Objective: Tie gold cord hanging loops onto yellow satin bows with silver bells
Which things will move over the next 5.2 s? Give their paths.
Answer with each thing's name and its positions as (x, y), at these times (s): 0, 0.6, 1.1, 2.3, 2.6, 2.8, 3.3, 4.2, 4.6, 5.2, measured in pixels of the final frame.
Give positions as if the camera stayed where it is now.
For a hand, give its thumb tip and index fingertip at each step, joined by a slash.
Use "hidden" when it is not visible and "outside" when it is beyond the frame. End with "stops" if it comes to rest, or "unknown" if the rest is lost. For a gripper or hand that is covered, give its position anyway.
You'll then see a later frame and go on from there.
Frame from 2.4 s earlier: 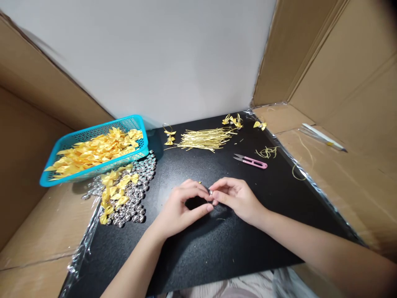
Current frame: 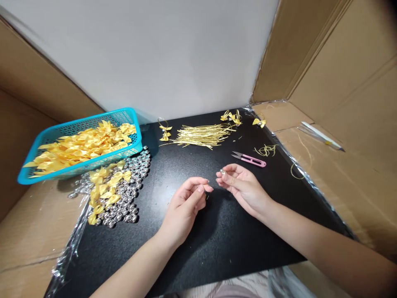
yellow satin bow: hidden hidden hidden hidden (182, 200) (184, 214) (174, 187) (211, 183) (218, 186) (231, 197)
small silver bell: (223, 173) (219, 178) (215, 187) (212, 192) (192, 175) (160, 127) hidden hidden (218, 192) (229, 202)
gold cord with needle: hidden (210, 188) (207, 190) hidden hidden (173, 183) (175, 156) (222, 174) (225, 168) (231, 174)
left hand: (207, 186)/(207, 184) (204, 187)/(204, 189) (208, 192)/(204, 192) (210, 193)/(208, 188) (193, 176)/(189, 167) (169, 164)/(170, 157) (198, 172)/(213, 175) (212, 186)/(211, 184) (223, 190)/(212, 194) (230, 204)/(229, 190)
right hand: (221, 176)/(225, 171) (219, 181)/(217, 177) (216, 193)/(214, 188) (214, 197)/(211, 201) (196, 175)/(198, 180) (161, 133)/(172, 138) (164, 107)/(179, 113) (232, 145)/(237, 137) (230, 140)/(239, 134) (227, 147)/(233, 141)

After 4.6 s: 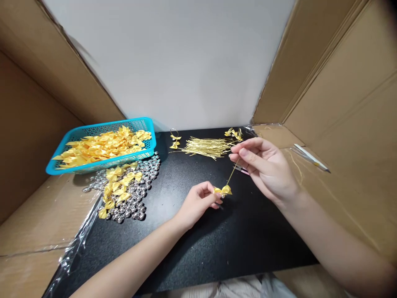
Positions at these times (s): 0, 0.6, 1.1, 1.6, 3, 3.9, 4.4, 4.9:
yellow satin bow: (222, 191) (232, 202) (232, 203) (230, 204) (229, 207) (227, 198) (231, 206) (220, 193)
small silver bell: (222, 196) (231, 206) (232, 208) (229, 209) (230, 212) (227, 204) (232, 212) (223, 198)
gold cord with needle: (231, 174) (235, 179) (238, 182) (242, 180) (244, 196) (234, 189) (230, 189) (227, 182)
left hand: (226, 194)/(216, 198) (232, 207)/(231, 196) (234, 209)/(230, 205) (230, 203)/(230, 208) (230, 204)/(234, 210) (228, 198)/(229, 203) (236, 217)/(231, 213) (224, 197)/(222, 197)
right hand: (239, 151)/(244, 148) (236, 156)/(240, 153) (246, 152)/(250, 150) (252, 156)/(257, 154) (264, 172)/(270, 172) (242, 165)/(249, 160) (221, 166)/(225, 160) (229, 160)/(236, 155)

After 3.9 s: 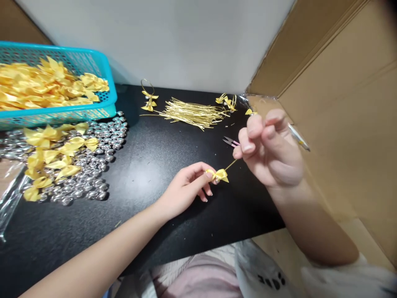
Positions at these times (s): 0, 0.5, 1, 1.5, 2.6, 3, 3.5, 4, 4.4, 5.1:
yellow satin bow: (216, 175) (220, 183) (208, 169) (213, 175) (212, 177) (215, 179) (219, 181) (216, 180) (214, 176) (213, 176)
small silver bell: (216, 180) (220, 189) (210, 174) (215, 180) hidden hidden (217, 186) (216, 185) (215, 183) (214, 181)
gold cord with needle: (231, 165) (225, 165) (221, 156) (226, 159) (228, 161) (229, 159) (230, 158) (230, 158) (228, 159) (234, 155)
left hand: (218, 174)/(217, 180) (226, 195)/(219, 190) (213, 173)/(209, 173) (216, 179)/(217, 171) (216, 184)/(220, 179) (219, 186)/(219, 186) (222, 192)/(223, 176) (220, 189)/(218, 182) (218, 181)/(213, 183) (217, 177)/(216, 178)
right hand: (263, 128)/(267, 124) (226, 129)/(230, 122) (237, 122)/(245, 117) (245, 118)/(251, 115) (248, 123)/(255, 120) (248, 118)/(253, 115) (243, 115)/(247, 112) (244, 113)/(250, 110) (250, 115)/(257, 114) (255, 119)/(263, 110)

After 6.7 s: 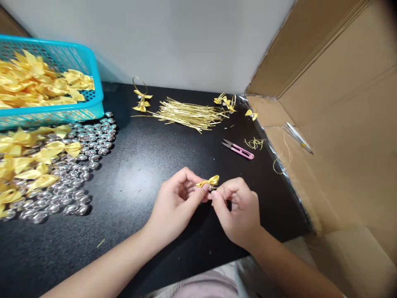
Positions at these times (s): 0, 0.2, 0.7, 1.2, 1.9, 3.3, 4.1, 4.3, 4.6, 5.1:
yellow satin bow: (208, 182) (206, 181) (212, 188) (252, 176) hidden (226, 196) (230, 199) (233, 206) (233, 211) (232, 202)
gold cord with needle: (213, 189) (218, 186) (239, 180) (246, 180) hidden (250, 173) (251, 171) (252, 175) (253, 175) (253, 171)
left hand: (211, 186)/(203, 189) (211, 184)/(202, 187) (211, 188)/(205, 190) (221, 199)/(215, 166) (207, 200)/(195, 174) (234, 202)/(230, 197) (236, 205)/(235, 200) (239, 211)/(238, 201) (246, 223)/(244, 207) (243, 210)/(235, 205)
right hand: (216, 193)/(224, 202) (229, 190)/(241, 196) (289, 143)/(279, 150) unknown

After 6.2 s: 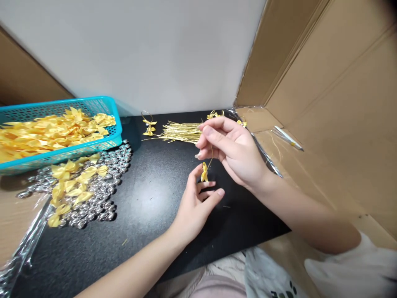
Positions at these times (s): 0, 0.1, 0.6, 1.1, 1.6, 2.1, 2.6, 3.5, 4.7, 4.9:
yellow satin bow: (204, 172) (202, 179) (217, 196) (217, 192) (216, 189) (215, 190) (216, 191) (216, 188) (199, 176) (200, 178)
small silver bell: hidden hidden (217, 202) (218, 198) (217, 194) (216, 195) (216, 196) (217, 194) hidden hidden
gold cord with needle: (212, 155) (210, 160) (218, 167) (217, 167) (220, 170) (224, 170) (219, 172) (217, 172) (206, 183) (206, 183)
left hand: (221, 186)/(207, 168) (216, 182)/(210, 169) (216, 193)/(221, 184) (216, 192)/(225, 194) (217, 189)/(222, 196) (215, 193)/(219, 186) (218, 191)/(218, 192) (220, 191)/(219, 193) (202, 180)/(202, 181) (204, 182)/(204, 181)
right hand: (202, 125)/(202, 131) (200, 126)/(201, 132) (215, 126)/(214, 130) (214, 123)/(214, 127) (214, 131)/(214, 133) (224, 137)/(225, 136) (216, 137)/(218, 138) (212, 135)/(214, 138) (208, 181)/(213, 187) (207, 184)/(212, 189)

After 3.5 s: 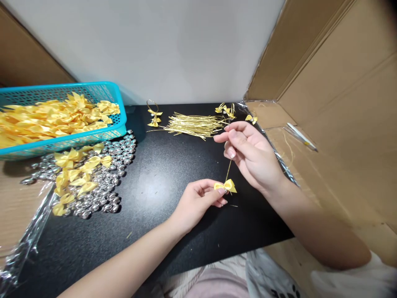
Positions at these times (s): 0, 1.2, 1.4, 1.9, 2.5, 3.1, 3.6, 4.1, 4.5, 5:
yellow satin bow: (225, 186) (206, 172) (208, 174) (208, 174) (209, 175) stops
gold cord with needle: (229, 170) (214, 180) (214, 180) stops
left hand: (230, 189)/(227, 191) (210, 176)/(210, 177) (212, 179)/(212, 178) (212, 180)/(213, 179) (212, 180)/(213, 180) stops
right hand: (227, 129)/(229, 132) (216, 178)/(221, 184) (215, 181)/(221, 187) (217, 187)/(223, 187) (217, 188)/(225, 190) (217, 190)/(226, 192) (217, 189)/(226, 192) (217, 188)/(228, 191) stops

